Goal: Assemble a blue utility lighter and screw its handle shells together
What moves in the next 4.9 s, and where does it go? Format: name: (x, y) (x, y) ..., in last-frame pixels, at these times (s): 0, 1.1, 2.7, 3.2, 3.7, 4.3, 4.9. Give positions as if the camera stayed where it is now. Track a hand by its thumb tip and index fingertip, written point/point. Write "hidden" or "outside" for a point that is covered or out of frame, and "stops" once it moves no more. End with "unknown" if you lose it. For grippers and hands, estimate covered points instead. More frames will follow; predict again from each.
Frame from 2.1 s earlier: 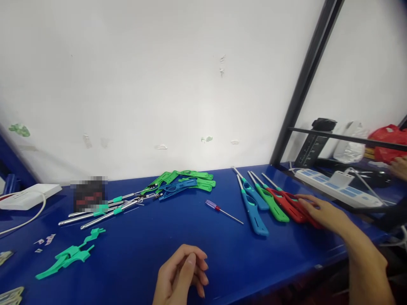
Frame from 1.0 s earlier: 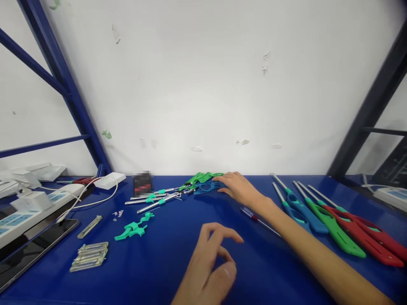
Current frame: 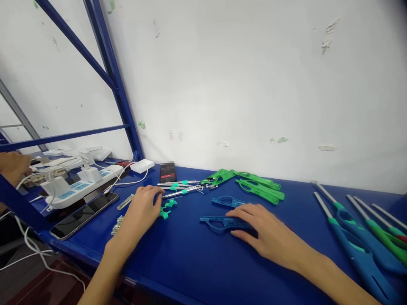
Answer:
blue lighter handle shell: (226, 223) (234, 240) stops
metal nozzle tube with teal collar and wires: (184, 191) (186, 187) (199, 188) (203, 184) (203, 176) (186, 188) (208, 208)
left hand: (167, 197)/(164, 190) (174, 191)/(172, 184) (191, 192)/(191, 184) (194, 187)/(194, 179) (192, 181)/(190, 173) (165, 188)/(172, 188) (186, 203)/(192, 206)
right hand: (234, 231)/(229, 216) (240, 214)/(237, 202) (220, 195)/(220, 187) (215, 190)/(215, 182) (231, 190)/(231, 182) (243, 229)/(242, 215) (251, 227)/(250, 218)

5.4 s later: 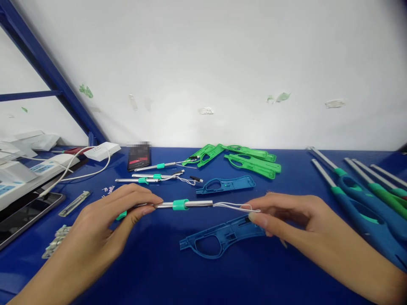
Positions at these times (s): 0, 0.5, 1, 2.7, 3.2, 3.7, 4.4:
metal nozzle tube with teal collar and wires: (184, 204) (186, 208) (186, 216) (180, 233) (166, 251) (161, 246) (183, 243)
left hand: (149, 205)/(161, 207) (150, 210)/(165, 208) (152, 213)/(166, 217) unknown
right hand: (245, 212)/(241, 210) (253, 202)/(240, 221) (248, 207)/(237, 218) (240, 227)/(237, 227) (235, 242)/(225, 235) (222, 243)/(212, 234) (227, 244)/(216, 231)

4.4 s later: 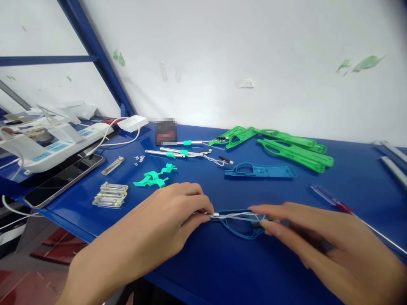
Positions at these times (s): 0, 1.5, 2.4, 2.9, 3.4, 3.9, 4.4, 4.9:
blue lighter handle shell: (258, 223) (263, 220) (265, 234) (261, 233) (263, 236) stops
metal nozzle tube with teal collar and wires: (212, 216) (216, 213) (218, 215) (223, 212) (175, 196) (176, 197) (174, 201) (170, 204)
left hand: (210, 213)/(216, 221) (209, 209)/(221, 213) (208, 208)/(213, 214) (232, 213)/(241, 215) (235, 212)/(241, 221) (236, 214)/(245, 221) (232, 214)/(243, 221) (233, 217)/(249, 220)

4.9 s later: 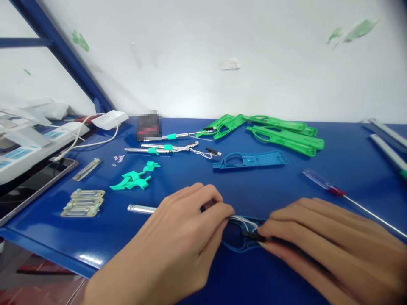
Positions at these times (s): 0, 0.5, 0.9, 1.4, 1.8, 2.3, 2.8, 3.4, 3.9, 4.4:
metal nozzle tube with teal collar and wires: (148, 210) (147, 209) (148, 210) (148, 212) (146, 213) (138, 213) (138, 212) (138, 212) (139, 212) (199, 219)
left hand: (222, 216)/(239, 217) (207, 219)/(231, 223) (210, 219)/(237, 220) (208, 221)/(237, 227) (209, 220)/(236, 221) (219, 221)/(236, 219) (220, 216)/(227, 226) (212, 220)/(225, 229) (204, 224)/(214, 243) (214, 227)/(225, 237)
right hand: (266, 258)/(250, 226) (284, 244)/(260, 239) (283, 247)/(261, 242) (279, 242)/(260, 239) (282, 244)/(261, 241) (280, 229)/(252, 206) (274, 222)/(245, 226) (286, 235)/(248, 228) (281, 238)/(249, 229) (264, 255)/(243, 228)

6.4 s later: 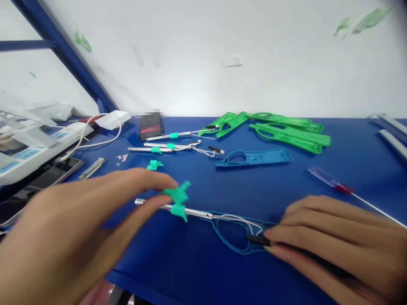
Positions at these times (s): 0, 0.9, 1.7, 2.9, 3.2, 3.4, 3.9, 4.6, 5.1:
blue lighter handle shell: (256, 236) (261, 237) (264, 237) (266, 234) (267, 234) (267, 234) (268, 235) (260, 243) (261, 254)
metal nozzle tube with teal collar and wires: (188, 212) (201, 213) (204, 213) (160, 203) (158, 200) (157, 200) (156, 205) (144, 203) (148, 204)
teal plastic trigger: (178, 193) (240, 230) (249, 234) (250, 230) (252, 231) (253, 233) (256, 233) (245, 233) (246, 244)
left hand: (164, 204)/(171, 190) (200, 222)/(242, 226) (209, 213)/(246, 227) (223, 210)/(248, 225) (234, 218)/(253, 227) (234, 219)/(252, 233) (267, 233)/(265, 226) (217, 213)/(237, 222) (227, 222)/(234, 232)
right hand: (277, 247)/(268, 242) (269, 269)/(256, 241) (257, 269)/(248, 236) (283, 229)/(272, 234) (291, 232)/(280, 237) (298, 231)/(277, 235) (271, 257)/(261, 233) (293, 254)/(271, 250) (264, 269)/(258, 244)

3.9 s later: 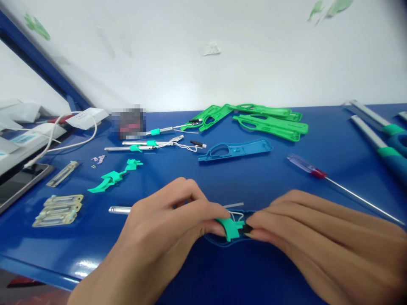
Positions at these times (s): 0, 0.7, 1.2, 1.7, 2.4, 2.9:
blue lighter handle shell: (244, 228) (238, 236) (240, 247) (241, 249) stops
metal nozzle tube with teal collar and wires: (123, 210) (112, 209) (119, 209) (120, 208) (124, 208) (125, 205)
teal plastic trigger: (232, 228) (223, 228) (224, 239) (224, 242) (226, 245) (224, 245)
left hand: (242, 226)/(242, 220) (195, 210)/(214, 218) (205, 218)/(213, 228) (199, 228)/(215, 233) (211, 243)/(212, 243) (210, 242)/(212, 248)
right hand: (246, 250)/(237, 227) (268, 245)/(249, 242) (241, 262)/(237, 237) (248, 259)/(245, 245) (262, 244)/(248, 257) (260, 248)/(254, 263)

